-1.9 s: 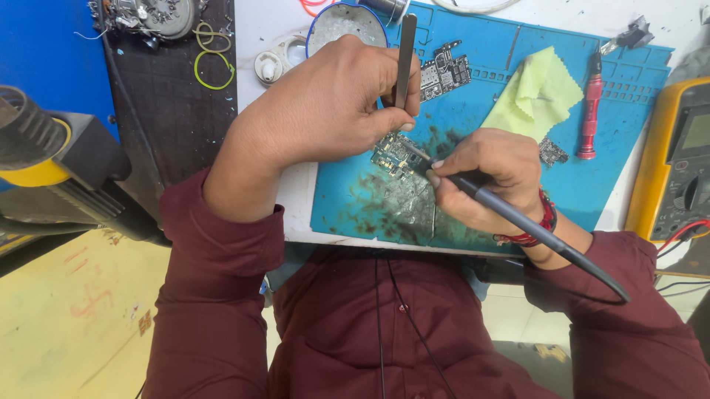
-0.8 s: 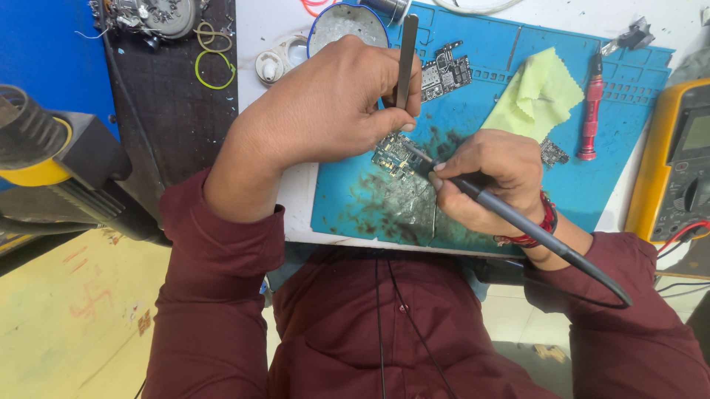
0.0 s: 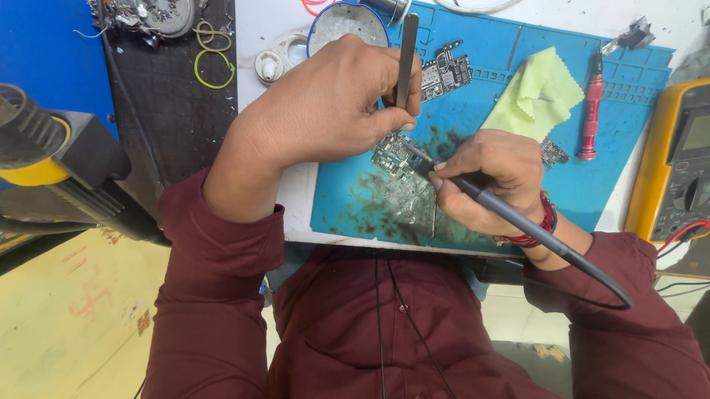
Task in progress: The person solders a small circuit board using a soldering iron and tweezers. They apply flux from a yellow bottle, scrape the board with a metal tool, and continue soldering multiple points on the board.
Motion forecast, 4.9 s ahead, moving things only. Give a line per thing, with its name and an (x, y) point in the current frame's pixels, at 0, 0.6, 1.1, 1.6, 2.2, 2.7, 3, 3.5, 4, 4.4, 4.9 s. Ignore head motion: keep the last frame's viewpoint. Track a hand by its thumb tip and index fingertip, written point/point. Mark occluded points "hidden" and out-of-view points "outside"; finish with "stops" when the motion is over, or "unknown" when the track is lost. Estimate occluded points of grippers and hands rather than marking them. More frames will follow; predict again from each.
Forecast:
grey soldering iron: (496, 205) (495, 203) (496, 206) (493, 205) (494, 196) (500, 173) (460, 192) (432, 204) (518, 187) (525, 194) (518, 198)
metal tweezers: (406, 69) (405, 67) (405, 67) (403, 66) (402, 66) (320, 164) (257, 239) (302, 224) (328, 163) (344, 161) (352, 166)
small green circuit board: (398, 157) (398, 157) (398, 157) (398, 157) (398, 157) (398, 157) (398, 157) (398, 168) (410, 141) stops
left hand: (404, 121)/(410, 111) (406, 120)/(410, 110) (405, 120)/(408, 110) (401, 120)/(405, 110) (397, 117)/(403, 107) (301, 68)/(264, 50) (306, 208)/(280, 201) (339, 211)/(324, 183) (372, 157)/(367, 136) (384, 155)/(379, 146) (389, 156)/(385, 149)
right hand: (440, 175)/(446, 170) (441, 175)/(448, 168) (435, 176)/(443, 169) (434, 174)/(440, 169) (437, 165)/(446, 157) (461, 133)/(463, 117) (434, 166)/(422, 137) (406, 187)/(404, 148) (482, 152)/(495, 116) (463, 165)/(475, 162) (458, 169)/(472, 165)

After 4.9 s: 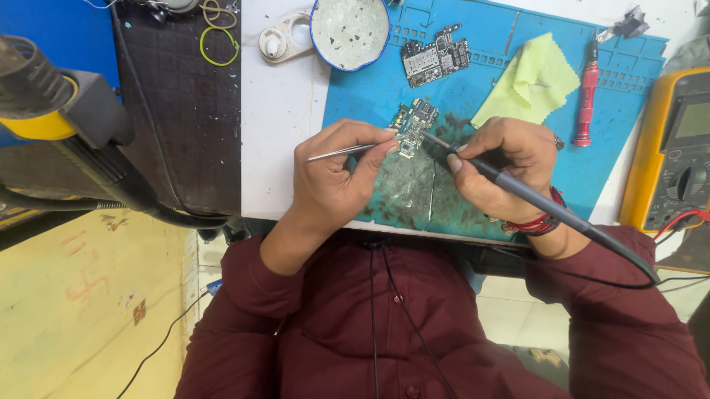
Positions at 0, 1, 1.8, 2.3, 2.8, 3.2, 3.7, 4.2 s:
grey soldering iron: (516, 186) (514, 186) (519, 176) (446, 179) (514, 163) (530, 172) (514, 184) (512, 185)
metal tweezers: (355, 150) (353, 152) (354, 150) (322, 144) (328, 138) (345, 143) stops
left hand: (391, 141)/(387, 134) (392, 145)/(388, 138) (390, 143)/(386, 137) (361, 136)/(352, 128) (372, 133)/(363, 124) (388, 139)/(380, 134) (382, 131)/(374, 131) (383, 132)/(376, 132)
right hand: (457, 158)/(472, 153) (455, 156)/(469, 154) (464, 141)/(471, 133) (425, 152)/(415, 123) (484, 139)/(515, 94) (467, 148)/(480, 146) (451, 154)/(467, 149) (449, 156)/(461, 152)

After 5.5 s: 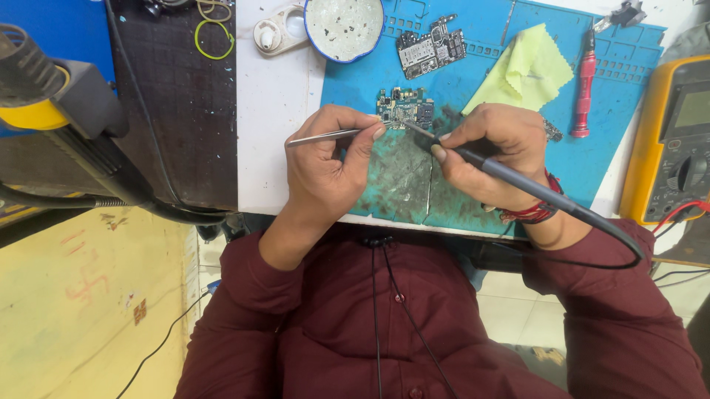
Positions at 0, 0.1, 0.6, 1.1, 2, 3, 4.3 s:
grey soldering iron: (505, 174) (506, 174) (504, 172) (502, 172) (506, 172) (453, 163) (492, 178)
right hand: (442, 148)/(451, 143) (441, 147)/(452, 142) (439, 145)/(453, 140) (439, 146)/(452, 141) (442, 145)/(456, 142) (417, 149)/(431, 111) (430, 150)/(440, 141)

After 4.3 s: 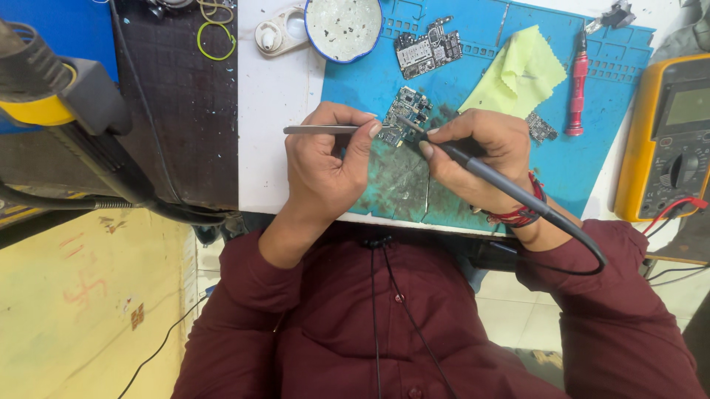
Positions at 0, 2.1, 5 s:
metal tweezers: (335, 130) (335, 131) (275, 248)
left hand: (375, 119)/(367, 124) (374, 122)/(367, 126) (290, 253)/(296, 256)

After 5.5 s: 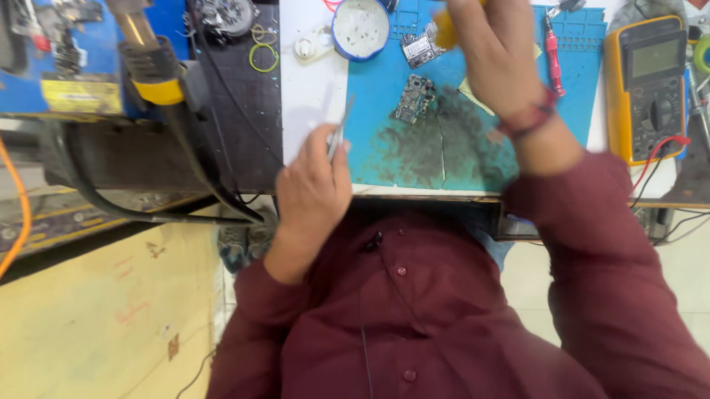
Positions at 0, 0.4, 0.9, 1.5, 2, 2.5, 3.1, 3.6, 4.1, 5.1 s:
metal tweezers: (337, 133) (326, 99) (330, 117) stops
small green circuit board: (415, 99) (415, 99) (419, 99) (421, 133) stops
yellow flux bottle: (446, 30) (489, 105) (476, 104) (486, 124) (480, 126) (479, 130) (440, 164) (289, 95) (297, 95) (297, 95)
left hand: (342, 144)/(331, 127) (337, 112)/(321, 93) (432, 127)/(403, 102) (407, 146)/(412, 115) (423, 154)/(409, 117) (422, 154)/(410, 121) (436, 184)/(432, 138) (310, 102)/(282, 80) (382, 159)/(359, 136) (418, 159)/(404, 111)
right hand: (467, 24)/(471, 7) (480, 119)/(496, 88) (486, 115)/(485, 95) (499, 133)/(493, 116) (498, 131)/(491, 121) (495, 138)/(490, 127) (428, 178)/(451, 140) (438, 178)/(451, 153) (538, 146)/(555, 136) (702, 126)/(708, 110)

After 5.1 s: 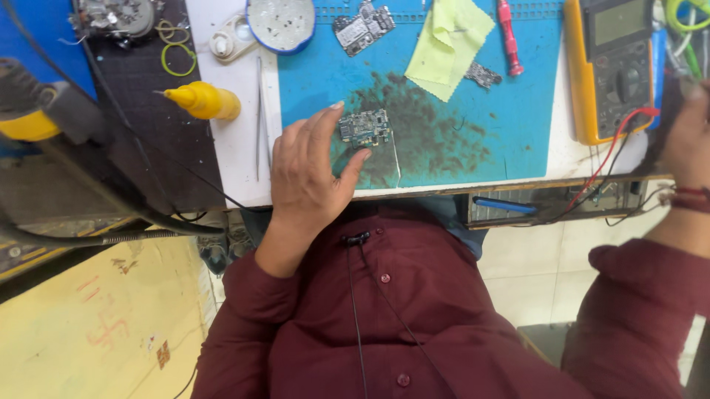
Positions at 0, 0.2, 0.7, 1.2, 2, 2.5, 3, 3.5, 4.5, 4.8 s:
small grey cleaning brush: hidden hidden hidden hidden (441, 115) (376, 119) (369, 121) (365, 122) (386, 124) (383, 128)
left hand: (364, 155)/(338, 105) (365, 154)/(339, 106) (362, 153)/(342, 107) (361, 151)/(344, 110) (363, 151)/(345, 109) (363, 151)/(341, 102) (365, 151)/(339, 96) (376, 157)/(339, 100) (372, 158)/(355, 95) (373, 158)/(355, 94)
right hand: (676, 87)/(682, 68) (699, 74)/(678, 74) (669, 64)/(646, 73) (671, 115)/(662, 104) (445, 133)/(449, 114) (399, 131)/(387, 120) (396, 129)/(375, 122) (390, 133)/(371, 124) (409, 132)/(393, 124) (405, 134)/(387, 127)

